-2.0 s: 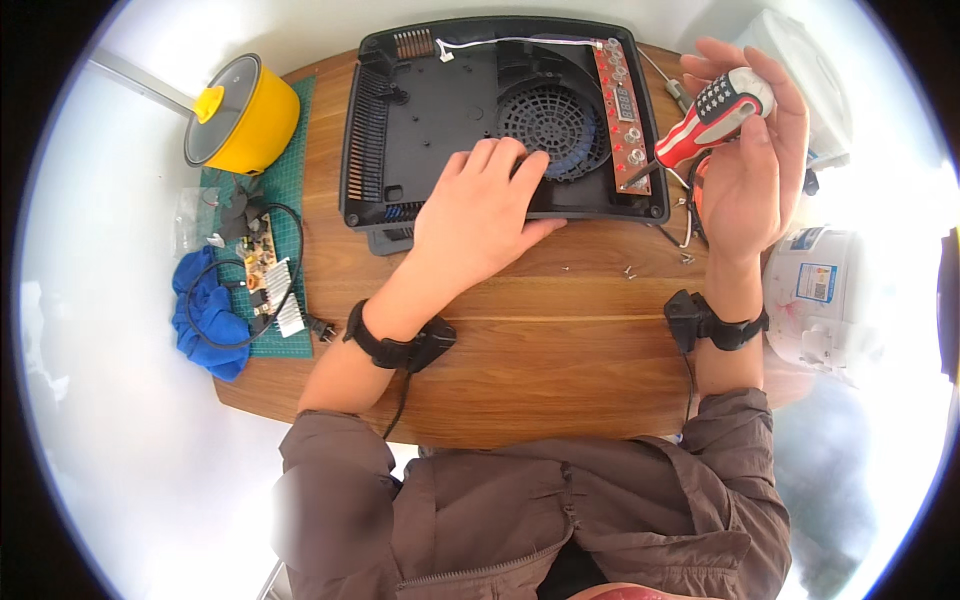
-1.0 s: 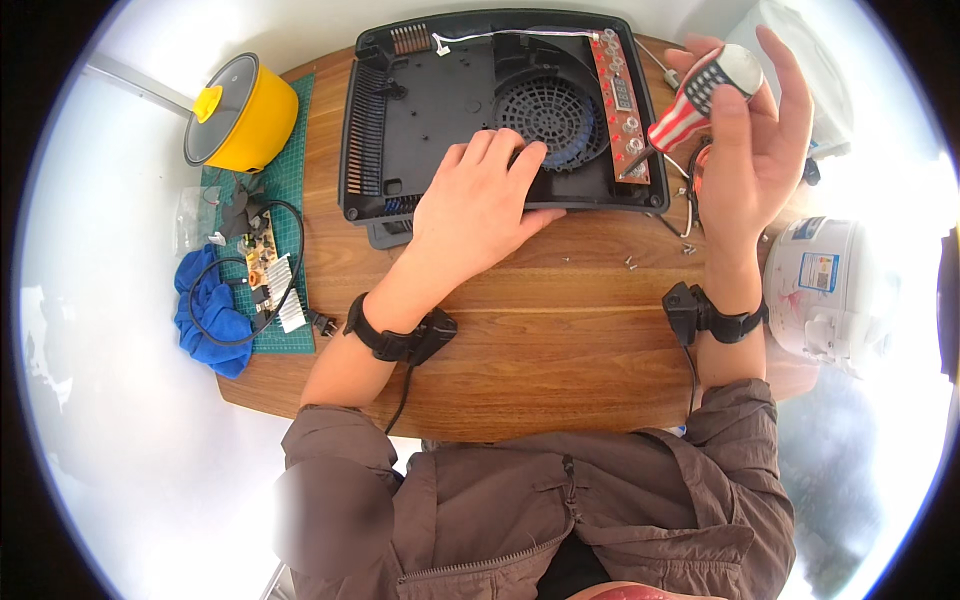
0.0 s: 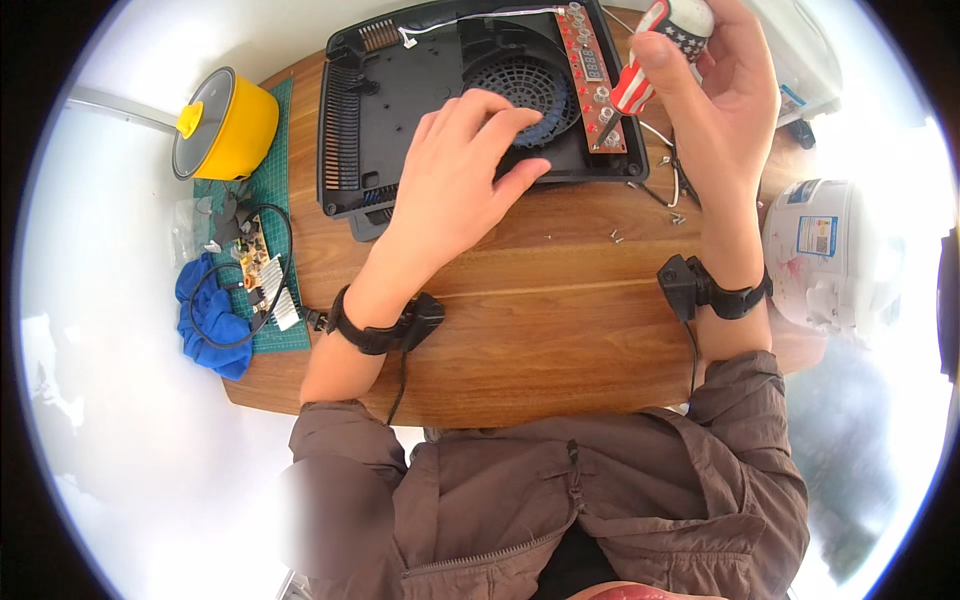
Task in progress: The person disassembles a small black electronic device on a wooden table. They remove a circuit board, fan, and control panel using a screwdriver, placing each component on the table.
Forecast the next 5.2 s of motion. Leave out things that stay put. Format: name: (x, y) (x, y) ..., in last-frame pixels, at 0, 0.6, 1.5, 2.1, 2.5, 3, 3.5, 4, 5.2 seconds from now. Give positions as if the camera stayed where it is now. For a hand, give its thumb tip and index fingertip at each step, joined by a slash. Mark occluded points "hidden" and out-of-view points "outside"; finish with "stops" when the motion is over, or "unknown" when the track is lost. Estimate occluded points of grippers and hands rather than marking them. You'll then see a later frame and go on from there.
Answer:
flag-patterned screwdriver: (651, 63) (654, 76) (649, 74) (634, 77) (635, 75) (709, 66) (740, 69) (727, 44) outside
left hand: (542, 171)/(536, 122) (592, 151)/(584, 135) (601, 151)/(588, 139) (596, 151)/(584, 139) (597, 150)/(585, 137) (593, 146)/(581, 137) (577, 263)/(571, 255) (562, 234)/(564, 230) (555, 195)/(543, 186)
right hand: (659, 26)/outside (656, 46)/outside (648, 53)/outside (653, 53)/outside (667, 49)/outside (791, 56)/(813, 24) unknown

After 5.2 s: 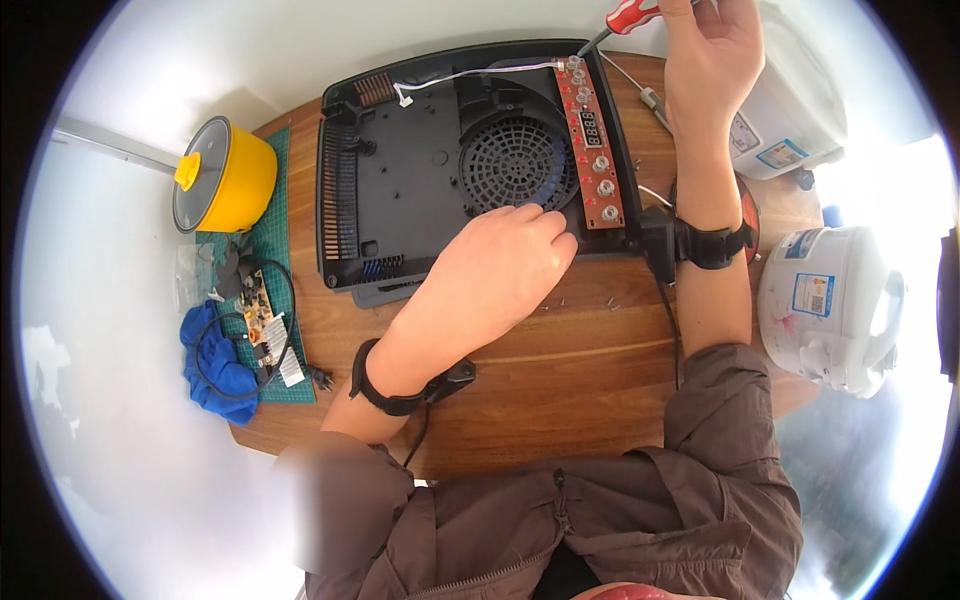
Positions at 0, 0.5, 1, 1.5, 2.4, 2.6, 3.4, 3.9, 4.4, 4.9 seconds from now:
flag-patterned screwdriver: (627, 16) (616, 19) (616, 29) (612, 48) (670, 45) (670, 46) (671, 43) (667, 48) (646, 60) (645, 59)
long red and green control circuit board: (591, 139) (591, 139) (591, 139) (591, 139) (590, 128) (588, 124) (584, 119) (488, 62) (409, 73) (403, 78)
left hand: (553, 268)/(541, 261) (552, 269)/(541, 261) (553, 269)/(542, 259) (578, 229)/(586, 195) (594, 215)/(613, 196) (586, 199)/(607, 186) (571, 198)/(596, 194) (445, 131)/(427, 117) (364, 138)/(329, 134) (333, 157)/(313, 148)

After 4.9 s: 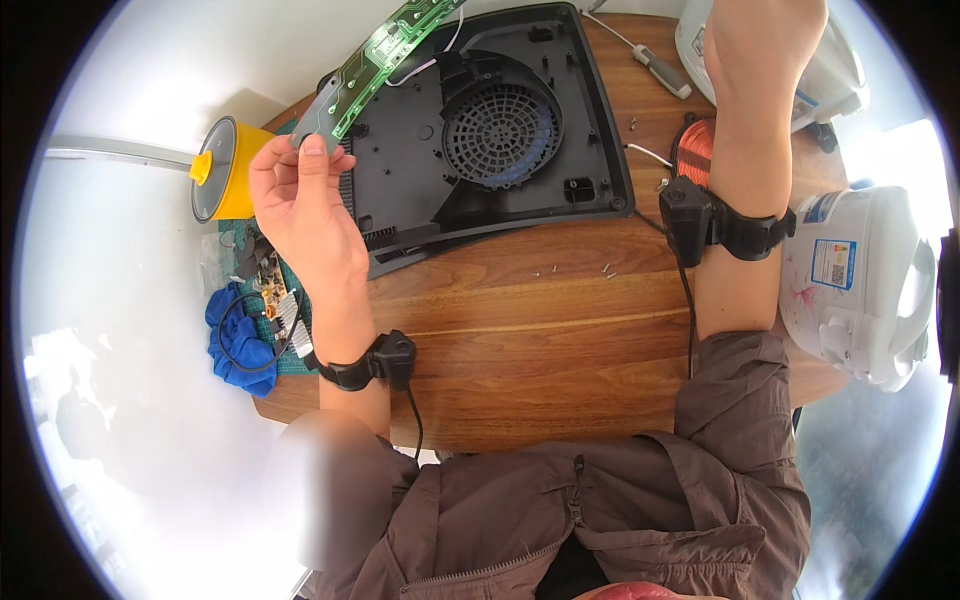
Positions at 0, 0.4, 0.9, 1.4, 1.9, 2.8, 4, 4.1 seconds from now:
flag-patterned screwdriver: (597, 4) (594, 3) (589, 3) outside outside outside outside outside
long red and green control circuit board: (375, 63) (376, 68) (403, 73) (298, 79) (174, 134) (144, 238) (306, 220) (306, 224)
left hand: (311, 143)/(295, 138) (316, 145)/(303, 139) (337, 145)/(327, 134) (253, 165)/(241, 163) (176, 236)/(169, 242) (151, 353)/(151, 375) (317, 283)/(312, 277) (319, 263)/(313, 252)

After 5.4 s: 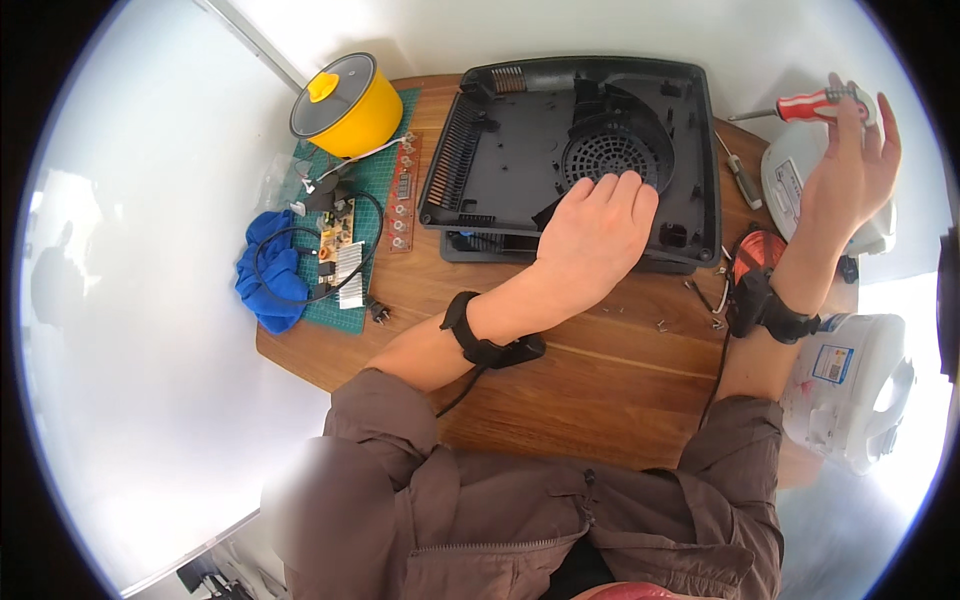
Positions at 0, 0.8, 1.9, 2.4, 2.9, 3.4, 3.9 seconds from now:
flag-patterned screwdriver: (804, 106) (831, 101) (860, 140) (828, 129) (739, 90) (729, 115) (765, 89)
black plastic casing with fan grille: (573, 156) (500, 50) (527, 55) (513, 53) (507, 57) (476, 55) (463, 46)
left hand: (622, 221)/(633, 207) (319, 72)/(350, 38) (314, 86)/(368, 37) (319, 78)/(374, 32) (332, 75)/(373, 29) (360, 100)/(348, 45) (317, 75)/(337, 35)
right hand: (842, 101)/(870, 99) (899, 144)/(880, 117) unknown

